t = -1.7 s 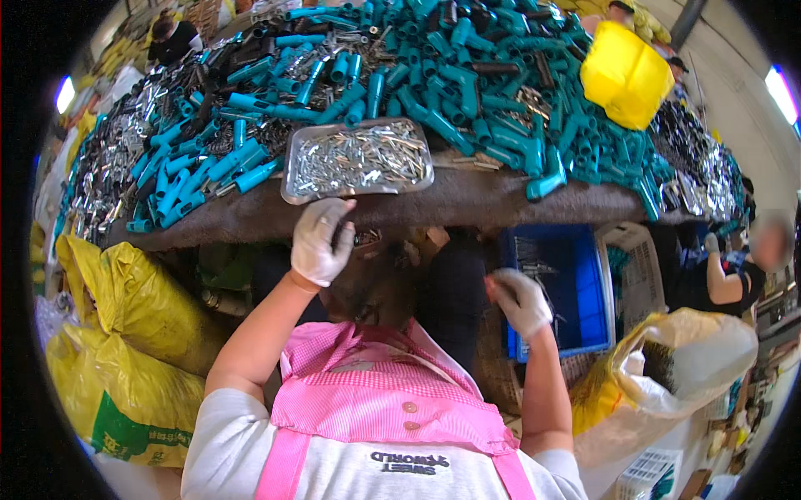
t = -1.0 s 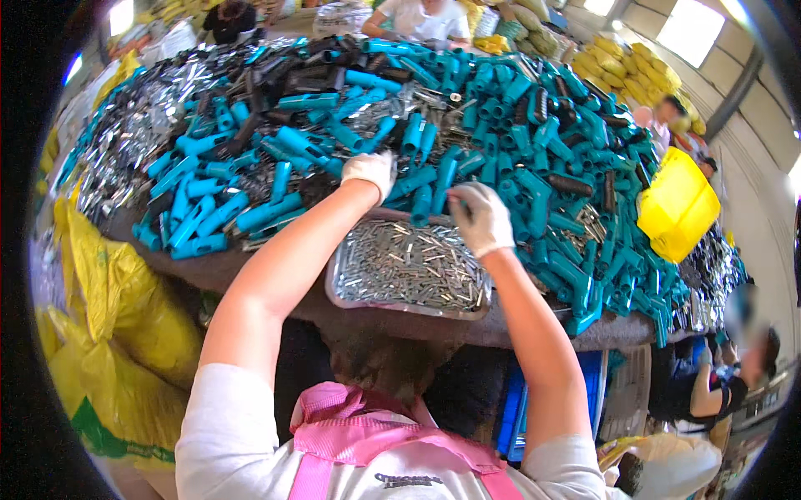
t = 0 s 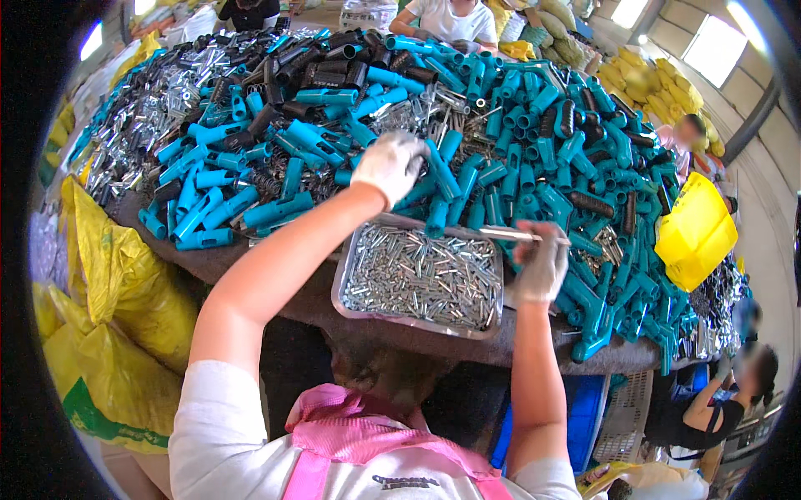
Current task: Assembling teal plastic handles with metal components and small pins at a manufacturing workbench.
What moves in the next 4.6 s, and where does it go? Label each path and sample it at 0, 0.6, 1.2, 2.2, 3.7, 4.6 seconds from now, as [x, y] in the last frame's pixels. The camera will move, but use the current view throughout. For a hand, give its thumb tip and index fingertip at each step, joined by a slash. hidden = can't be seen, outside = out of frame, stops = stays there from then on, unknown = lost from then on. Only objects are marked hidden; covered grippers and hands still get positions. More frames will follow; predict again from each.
slotted metal tube: [511, 234] [525, 258] [524, 257] [514, 307] [452, 429] [441, 402]
left hand: [421, 161]/[424, 157] [382, 99]/[370, 84] [372, 199]/[360, 194] [432, 282]/[439, 269] [465, 416]/[466, 432] [443, 398]/[448, 399]
right hand: [551, 229]/[538, 226] [557, 259]/[547, 253] [553, 255]/[544, 251] [577, 325]/[567, 311] [482, 412]/[469, 406] [554, 434]/[554, 433]

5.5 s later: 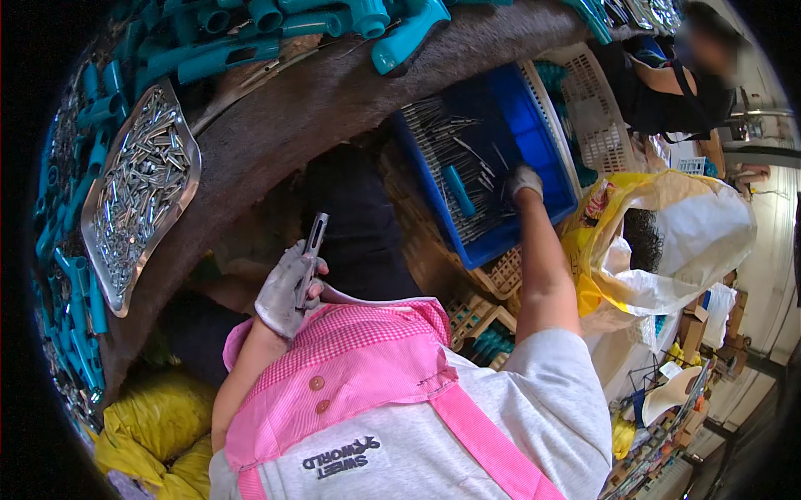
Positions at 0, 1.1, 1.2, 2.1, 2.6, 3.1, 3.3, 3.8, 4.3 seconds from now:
slotted metal tube: [310, 259] [306, 256] [312, 254] [298, 263] [278, 297] [265, 321] [256, 324] [278, 325] [285, 320]
thin metal rod: hidden hidden hidden hidden [336, 235] [309, 268] [309, 262] [313, 285] [304, 285]
left hand: [305, 255]/[310, 250] [298, 250]/[304, 248] [303, 246]/[312, 243] [287, 256]/[296, 250] [265, 296]/[281, 268] [260, 332]/[273, 304] [250, 336]/[266, 309] [274, 336]/[289, 305] [276, 329]/[292, 298]
right hand: [510, 173]/[513, 169] [487, 174]/[496, 169] [464, 193]/[471, 186] [455, 206]/[458, 197] [369, 244]/[364, 230] [326, 270]/[314, 256] [340, 254]/[325, 241] [322, 301]/[309, 287] [305, 277]/[299, 277]

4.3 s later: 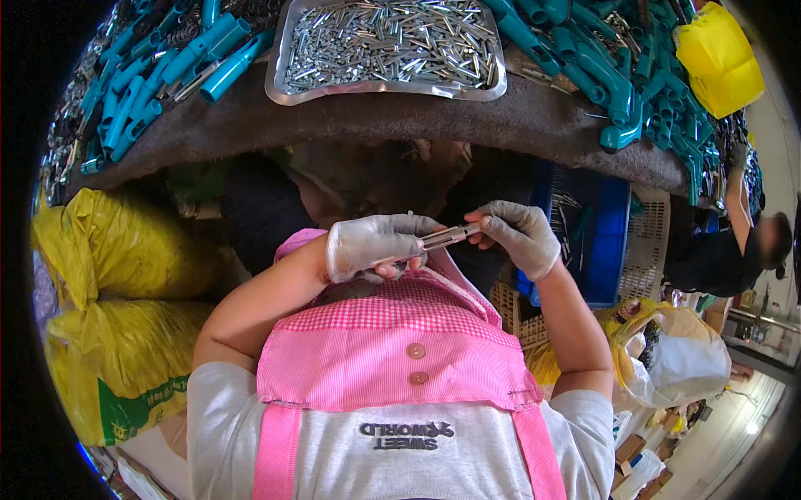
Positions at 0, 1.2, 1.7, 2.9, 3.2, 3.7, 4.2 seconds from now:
slotted metal tube: [425, 244] [406, 253] [402, 250] [399, 250] [400, 248] [356, 223] [293, 206]
left hand: [421, 245]/[439, 232] [404, 246]/[419, 243] [396, 243]/[414, 238] [392, 244]/[413, 236] [395, 242]/[415, 238] [349, 220]/[364, 200] [283, 212]/[298, 184]
right hand: [483, 223]/[470, 220] [452, 226]/[454, 235] [452, 221]/[445, 219] [451, 216]/[446, 212] [449, 219]/[440, 209] [408, 177]/[397, 156] outside

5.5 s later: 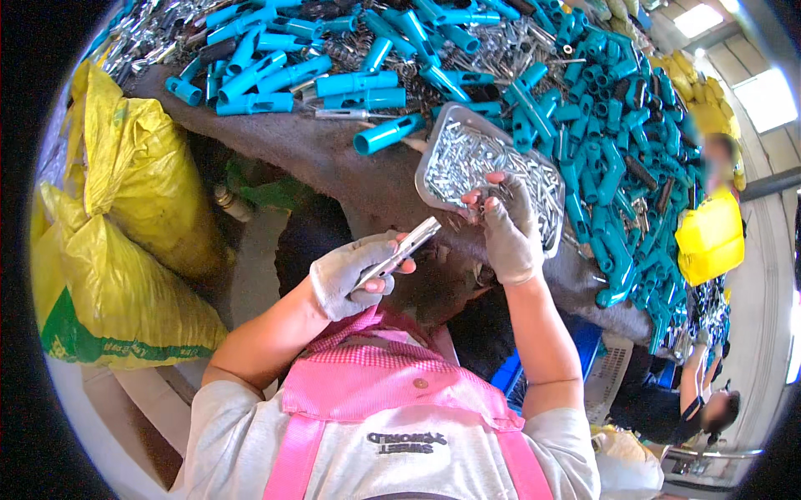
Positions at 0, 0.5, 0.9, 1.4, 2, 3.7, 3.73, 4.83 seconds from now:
slotted metal tube: [397, 255] [418, 274] [408, 255] [420, 257] [416, 305] [392, 260] [393, 257] hidden
short wire spring: [483, 204] [478, 240] [445, 228] [465, 224] hidden hidden hidden hidden
slotted teal plastic sleeve: [532, 110] [532, 110] [530, 106] [548, 202] [468, 303] [407, 247] [407, 245] [433, 256]
left hand: [392, 245]/[404, 241] [413, 266]/[427, 264] [398, 252]/[399, 249] [418, 242]/[426, 246] [425, 296]/[432, 295] [388, 243]/[406, 247] [388, 243]/[406, 247] [417, 268]/[427, 259]
right hand: [491, 199]/[490, 178] [466, 249]/[468, 232] [540, 113]/[553, 101] [553, 207]/[549, 178] [500, 281]/[487, 284] [494, 151]/[492, 143] [498, 153]/[495, 144] [441, 275]/[446, 265]

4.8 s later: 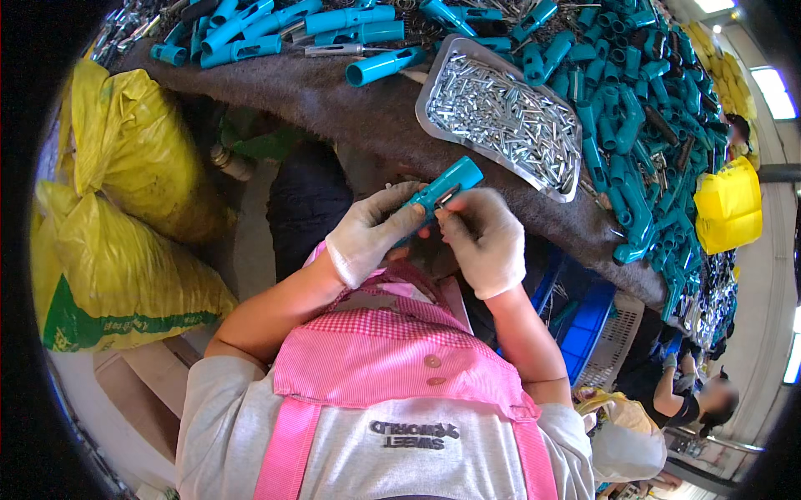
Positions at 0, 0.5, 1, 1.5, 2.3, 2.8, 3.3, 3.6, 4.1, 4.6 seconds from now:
slotted metal tube: hidden hidden [370, 251] [381, 242] [397, 234] [388, 239] [379, 243] [373, 244] [382, 240] [379, 233]
slotted teal plastic sleeve: [438, 194] [439, 193] [394, 180] [404, 161] [434, 160] [427, 161] [395, 166] [392, 164] [410, 159] [407, 149]
small metal pin: [447, 196] [420, 180] [393, 164] hidden hidden hidden hidden hidden hidden hidden
small metal pin: hidden hidden hidden hidden [447, 189] [426, 163] hidden hidden hidden hidden
left hand: [420, 207]/[432, 198] [418, 242]/[415, 182] [382, 177]/[400, 184] [387, 152]/[411, 167] [420, 153]/[433, 154] [421, 177]/[430, 165] [392, 160]/[404, 165] [381, 154]/[408, 162] [395, 145]/[432, 151] [394, 139]/[423, 135]
right hand: [447, 216]/[453, 204] [447, 202]/[439, 184] [479, 98]/[482, 92] [479, 102]/[480, 93] [449, 172]/[452, 163] [432, 175]/[441, 175] [474, 120]/[477, 113] [479, 120]/[481, 114] [486, 117]/[486, 109] [497, 115]/[502, 105]

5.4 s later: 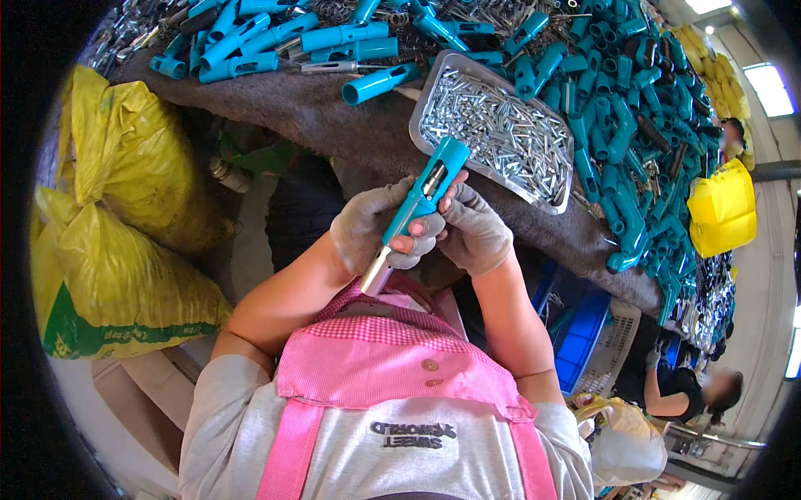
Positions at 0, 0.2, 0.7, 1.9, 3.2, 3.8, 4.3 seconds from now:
slotted metal tube: [378, 269] [378, 267] [384, 211] hidden hidden hidden hidden
slotted teal plastic sleeve: [425, 191] [425, 190] [369, 138] [434, 190] [418, 205] [334, 178] [390, 185]
black rubber grip sleeve: hidden hidden hidden [508, 186] [454, 208] [353, 155] [418, 172]
left hand: [411, 171]/[452, 195] [413, 172]/[445, 202] [350, 139]/[387, 136] [425, 211]/[415, 176] [426, 232]/[433, 179] [370, 183]/[335, 148] [423, 203]/[413, 167]
right hand: [443, 203]/[443, 192] [444, 203]/[432, 194] [377, 230]/[389, 205] [513, 210]/[522, 175] [456, 210]/[456, 193] [425, 58]/[422, 55] [488, 166]/[469, 153]

